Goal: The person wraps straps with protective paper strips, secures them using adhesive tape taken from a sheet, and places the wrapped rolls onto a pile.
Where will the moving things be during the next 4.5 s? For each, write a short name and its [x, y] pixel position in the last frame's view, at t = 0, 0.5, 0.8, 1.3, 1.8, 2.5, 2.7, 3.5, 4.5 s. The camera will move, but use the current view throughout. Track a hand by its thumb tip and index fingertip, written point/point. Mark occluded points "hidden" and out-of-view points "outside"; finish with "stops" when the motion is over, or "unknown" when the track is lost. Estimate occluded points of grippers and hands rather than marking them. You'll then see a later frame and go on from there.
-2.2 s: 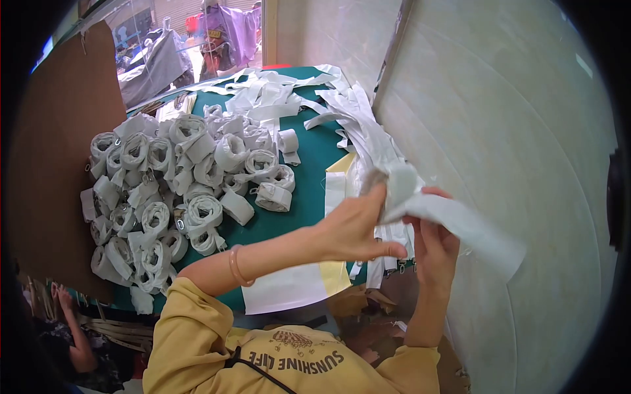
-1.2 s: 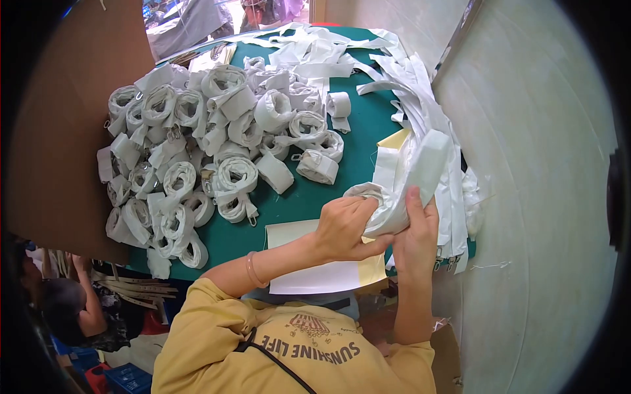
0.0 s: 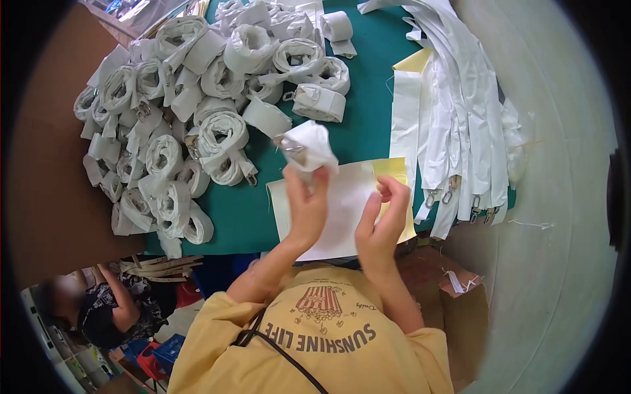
white paper-wrapped strap with metal clip: [310, 148] [329, 144] [328, 144] [330, 144] [329, 143] [366, 126] [365, 130] [355, 122] [349, 125]
yellow backing sheet with white tape strips: [341, 209] [341, 209] [341, 209] [343, 215] [338, 211] [330, 197] stops
small white adhesive tape strip: hidden hidden hidden [365, 189] [360, 176] [380, 145] [376, 146] [393, 120] [404, 113]
left hand: [326, 169]/[319, 161] [337, 156]/[331, 142] [332, 156]/[332, 146] [337, 156]/[334, 146] [339, 157]/[334, 148] [361, 140]/[363, 131] [356, 136]/[363, 141] [349, 157]/[356, 146] [348, 162]/[353, 152]
right hand: [354, 197]/[370, 179] [374, 183]/[378, 182] [358, 181]/[366, 178] [370, 184]/[373, 185] [364, 183]/[367, 185] [372, 138]/[380, 141] [367, 144]/[376, 138] [377, 157]/[388, 136] [381, 169]/[402, 149]

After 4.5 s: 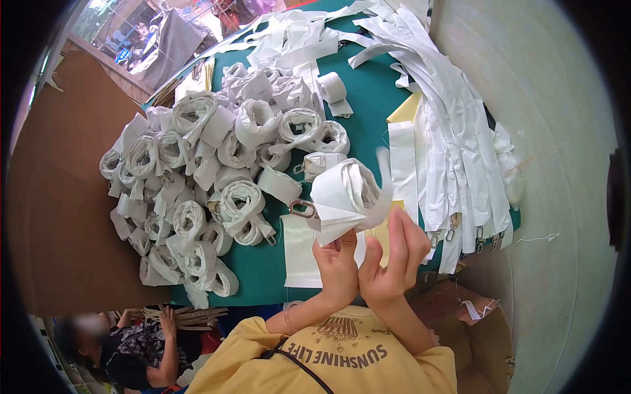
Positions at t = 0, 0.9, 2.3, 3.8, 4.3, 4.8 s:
white paper-wrapped strap with metal clip: [343, 197] [344, 198] [397, 237] [367, 246] [338, 241] [266, 81]
small white adhesive tape strip: [385, 182] [365, 177] [390, 257] [379, 239] hidden hidden
left hand: [346, 226]/[350, 217] [346, 228]/[344, 217] [390, 212]/[381, 220] [365, 252]/[371, 226] [342, 252]/[353, 213] [257, 92]/[255, 72]
right hand: [371, 231]/[385, 213] [363, 235]/[368, 215] [397, 215]/[390, 228] [387, 240]/[404, 233] [355, 226]/[364, 206] [472, 236]/[482, 238]

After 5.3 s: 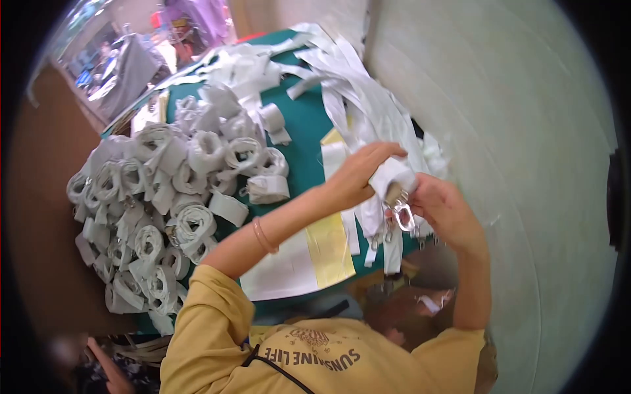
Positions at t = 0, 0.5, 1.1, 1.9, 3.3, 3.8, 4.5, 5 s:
white paper-wrapped strap with metal clip: [392, 181] [286, 158] [263, 144] [243, 195] [301, 42] [348, 112] [281, 130] [459, 37]
left hand: [390, 178]/[405, 157] [303, 153]/[309, 154] [262, 163]/[243, 134] [256, 225]/[214, 154] [260, 24]/[252, 21] [316, 149]/[321, 159] [252, 80]/[298, 126] outside/[466, 35]
right hand: [411, 190]/[396, 190] [302, 179]/[301, 137] [282, 170]/[275, 154] [272, 178]/[261, 168] [489, 127]/[376, 91] [561, 106]/[492, 31] [335, 159]/[343, 126] [420, 204]/[413, 200]

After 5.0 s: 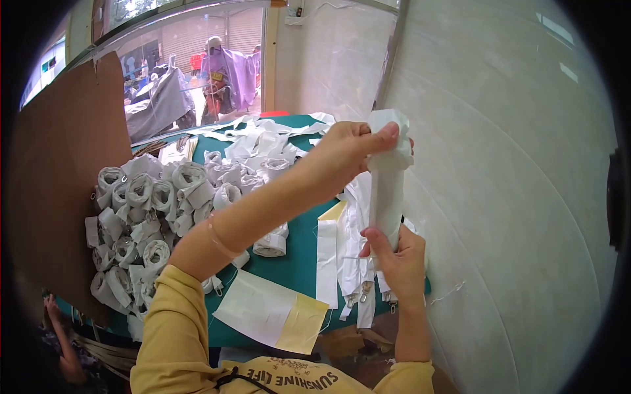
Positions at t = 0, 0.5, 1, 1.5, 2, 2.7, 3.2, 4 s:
white paper-wrapped strap with metal clip: [390, 148] [406, 206] [386, 207] [382, 203] [360, 230] [269, 297] [280, 269] [283, 258]
left hand: [392, 120]/[397, 145] [394, 246]/[391, 206] [391, 195]/[396, 209] [382, 259]/[370, 212] [352, 259]/[354, 239] [257, 307]/[270, 306] [282, 279]/[278, 270] [284, 266]/[284, 264]
right hand: [370, 232]/[369, 236] [462, 219]/[412, 222] [375, 229]/[377, 214] [412, 231]/[401, 218] [387, 218]/[385, 207] [263, 309]/[266, 306] [283, 311]/[293, 301] [322, 275]/[323, 278]

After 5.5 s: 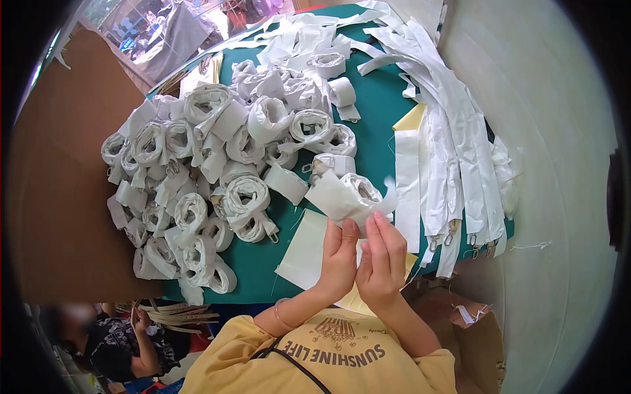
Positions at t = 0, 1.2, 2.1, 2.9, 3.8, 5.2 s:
white paper-wrapped strap with metal clip: [347, 198] [345, 214] [395, 219] [382, 226] [384, 236] hidden
small white adhesive tape strip: [386, 199] [383, 183] [391, 242] [380, 232] [397, 228] hidden
left hand: [346, 220]/[356, 207] [353, 250]/[345, 222] [374, 250]/[369, 253] [373, 199]/[379, 205] [393, 245]/[382, 234] [374, 116]/[395, 87]
right hand: [364, 240]/[370, 222] [365, 253]/[373, 229] [406, 214]/[409, 198] [394, 250]/[397, 236] [397, 246]/[407, 241] [472, 215]/[474, 209]

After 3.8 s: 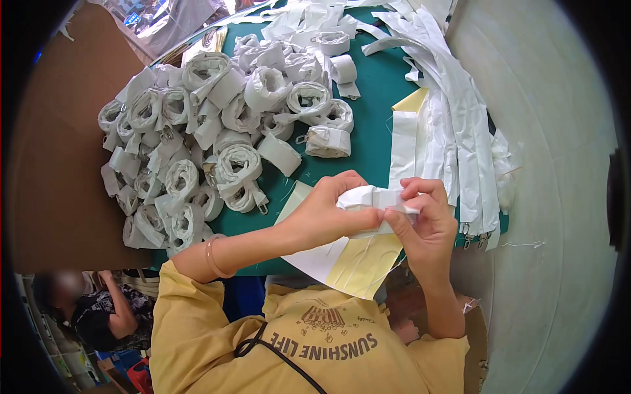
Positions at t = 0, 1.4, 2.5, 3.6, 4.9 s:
white paper-wrapped strap with metal clip: [373, 207] hidden [315, 65] stops
white paper-wrapped strap with metal clip: hidden [464, 174] [363, 77] [297, 251] hidden
left hand: [381, 217]/[371, 206] [372, 90]/[396, 63] [226, 118]/[228, 188] [254, 220]/[228, 274] unknown
right hand: [386, 218]/[396, 214] [467, 202]/[470, 197] [459, 32]/[482, 75] [326, 237]/[301, 245] [457, 176]/[434, 161]

